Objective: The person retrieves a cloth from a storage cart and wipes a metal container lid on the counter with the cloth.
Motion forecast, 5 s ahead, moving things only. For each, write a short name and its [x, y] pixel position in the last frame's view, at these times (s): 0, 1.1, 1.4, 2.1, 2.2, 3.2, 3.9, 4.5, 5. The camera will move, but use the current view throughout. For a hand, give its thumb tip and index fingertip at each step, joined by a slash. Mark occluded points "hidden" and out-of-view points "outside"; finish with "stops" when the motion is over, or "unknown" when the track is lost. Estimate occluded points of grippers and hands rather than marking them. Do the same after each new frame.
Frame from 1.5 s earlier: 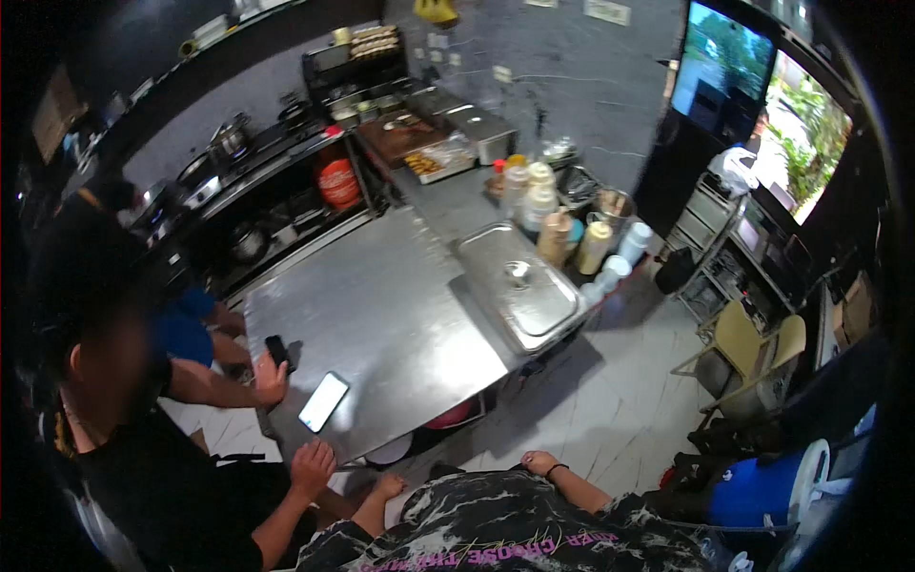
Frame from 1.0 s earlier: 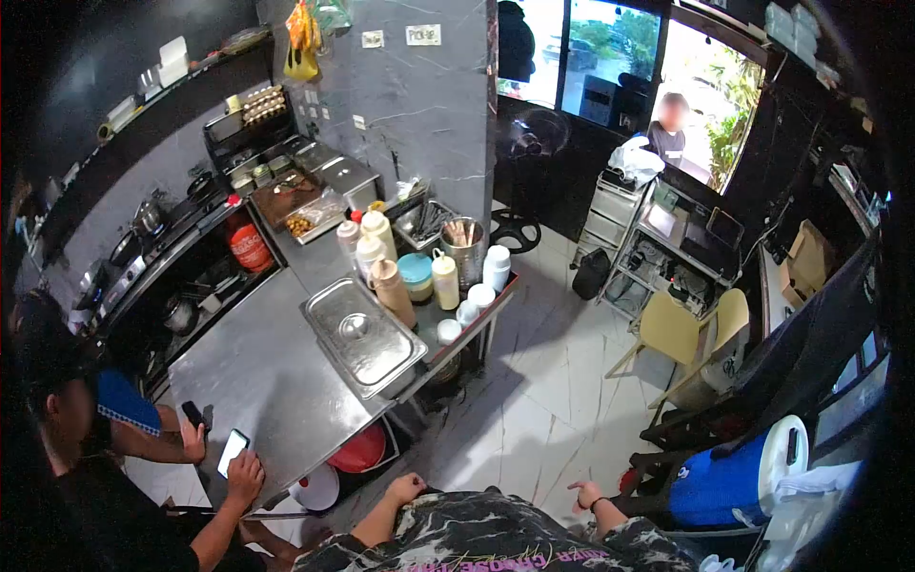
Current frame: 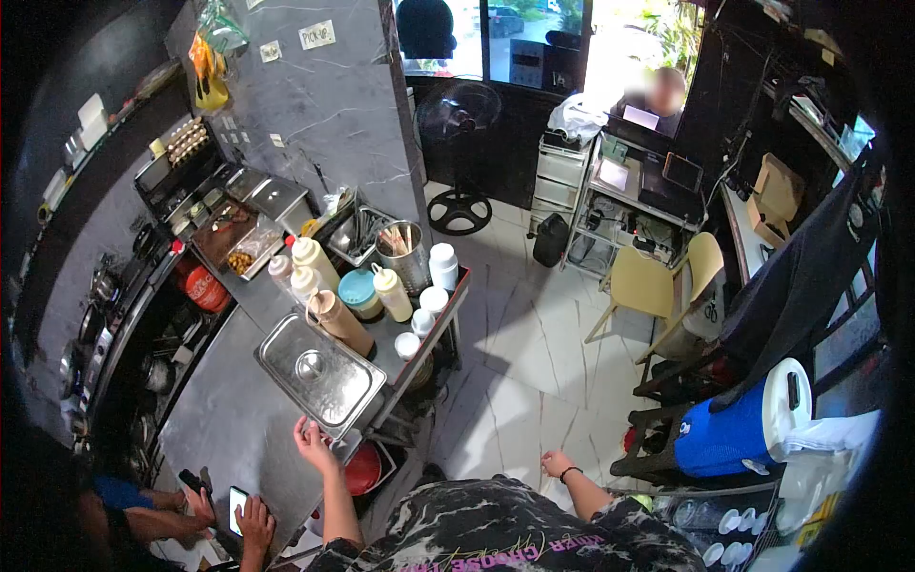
left hand: [313, 422]/[306, 417] [317, 416]/[302, 410] [318, 416]/[304, 410] [321, 415]/[307, 409] [321, 415]/[307, 410] [465, 481]/[455, 483] [536, 453]/[539, 449] [570, 372]/[560, 369] [574, 328]/[567, 324]
right hand: [542, 459]/[540, 460] [536, 484]/[536, 482] [539, 480]/[538, 479] [526, 473]/[527, 471] [524, 471]/[526, 469] [583, 494]/[580, 494] [592, 536]/[588, 537] [635, 426]/[632, 428] [661, 332]/[658, 337]

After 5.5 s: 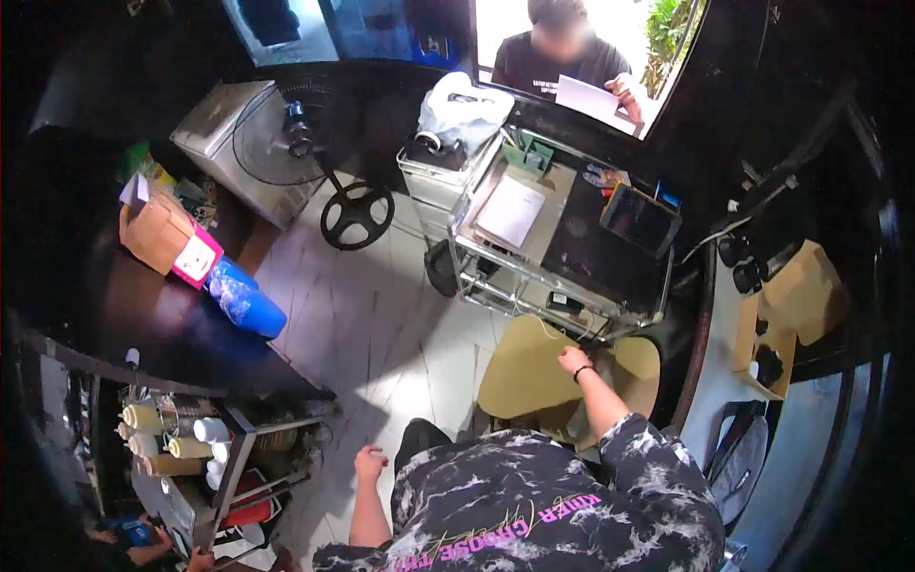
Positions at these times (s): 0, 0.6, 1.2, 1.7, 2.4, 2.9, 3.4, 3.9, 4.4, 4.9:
red and white cloth: hidden hidden hidden hidden [391, 228] [391, 228] [391, 228] [391, 228] [408, 245] [398, 215]
translucent plastic cart drawer: [436, 213] [436, 213] [436, 213] [418, 201] [415, 234] [418, 223] stops
left hand: [384, 460]/[379, 451] [331, 405]/[330, 397] [311, 418]/[311, 416] [340, 346]/[341, 350] [342, 305]/[344, 309] [340, 307]/[344, 312] [335, 316]/[337, 319] [333, 306]/[335, 310] [338, 310]/[340, 312] [330, 298]/[332, 299]
right hand: [557, 358]/[559, 357] [461, 385]/[467, 383] [384, 249]/[388, 243] [403, 212]/[412, 198] [407, 243]/[410, 242] [405, 242]/[414, 235] [411, 239]/[415, 237] [414, 220]/[422, 222] [416, 249]/[422, 255] [414, 220]/[418, 223]

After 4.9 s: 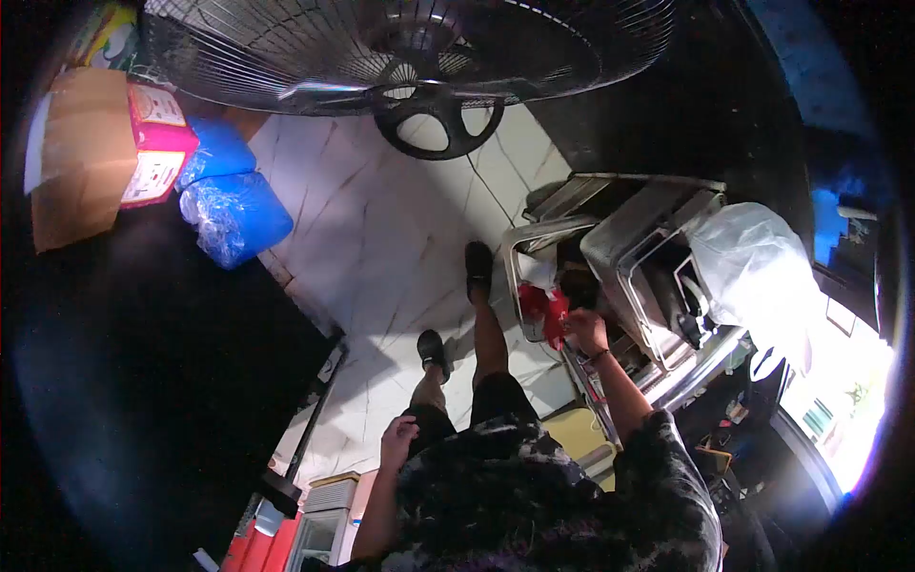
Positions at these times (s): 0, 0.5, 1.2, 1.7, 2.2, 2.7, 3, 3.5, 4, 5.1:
red and white cloth: [555, 319] [533, 392] [474, 361] outside outside [224, 553] [218, 540] [217, 543] [221, 542] [186, 508]
left hand: [415, 427]/[415, 419] [420, 428]/[419, 420] [431, 451]/[428, 445] [359, 570]/[354, 560] [316, 568]/[316, 570] [240, 538]/[236, 530] [234, 531]/[225, 517] [225, 528]/[219, 517] [223, 527]/[210, 517] [225, 520]/[212, 513]
right hand: [566, 318]/[567, 318] [522, 358]/[517, 350] [486, 349]/[489, 338] [337, 556]/[344, 557] [306, 569]/[314, 571] [236, 551]/[222, 547] [229, 537]/[218, 532] [229, 539]/[220, 533] [235, 538]/[229, 535] [190, 505]/[180, 500]

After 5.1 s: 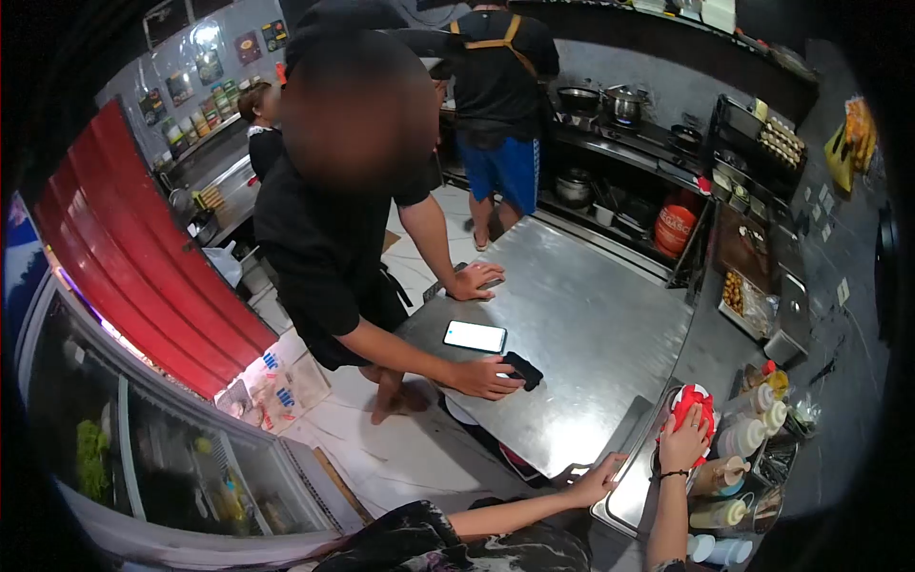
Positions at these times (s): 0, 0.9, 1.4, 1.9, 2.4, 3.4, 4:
red and white cloth: [692, 418] [697, 419] [661, 436] [666, 424] [680, 392] [629, 481] [638, 476]
left hand: [615, 483]/[625, 454] [615, 482]/[623, 454] [615, 483]/[617, 457] [614, 479]/[613, 454] [614, 481]/[607, 460] [604, 498]/[594, 469] [605, 499]/[596, 468]
right hand: [674, 418]/[696, 404] [681, 421]/[697, 403] [646, 452]/[638, 437] [651, 434]/[646, 422] [665, 397]/[664, 387] [618, 498]/[604, 486] [623, 487]/[614, 474]

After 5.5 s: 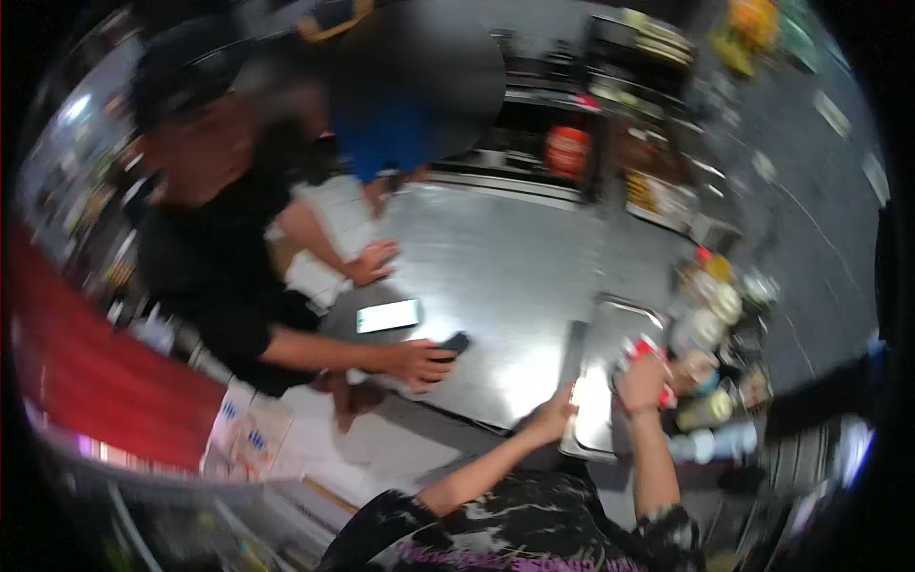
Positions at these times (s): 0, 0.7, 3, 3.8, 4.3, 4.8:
red and white cloth: [648, 369] [622, 347] [607, 388] [619, 408] [612, 428] [612, 398]
left hand: [570, 410]/[574, 375] [576, 408]/[577, 374] [530, 417]/[506, 400] [389, 537]/[381, 530] [470, 512]/[469, 498] outside
right hand: [629, 370]/[642, 362] [604, 359]/[607, 332] [606, 384]/[602, 374] [612, 417]/[615, 400] [605, 444]/[601, 420] [603, 405]/[603, 385]

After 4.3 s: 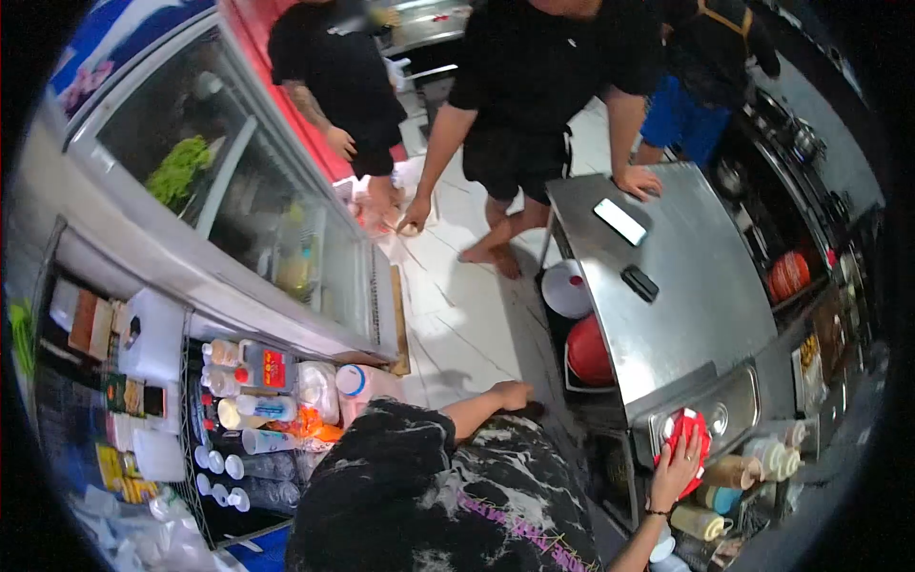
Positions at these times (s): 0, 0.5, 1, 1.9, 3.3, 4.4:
red and white cloth: [685, 443] [706, 423] [716, 423] [717, 426] [743, 388] [747, 412]
left hand: [521, 402]/[529, 393] [332, 336]/[308, 340] [320, 330]/[291, 321] [437, 373]/[442, 365] [692, 405]/[701, 384] [481, 347]/[477, 348]
right hand: [669, 449]/[686, 429] [699, 421]/[711, 408] [714, 404]/[728, 403] [706, 431]/[713, 418] [734, 389]/[743, 375] [730, 429]/[751, 399]

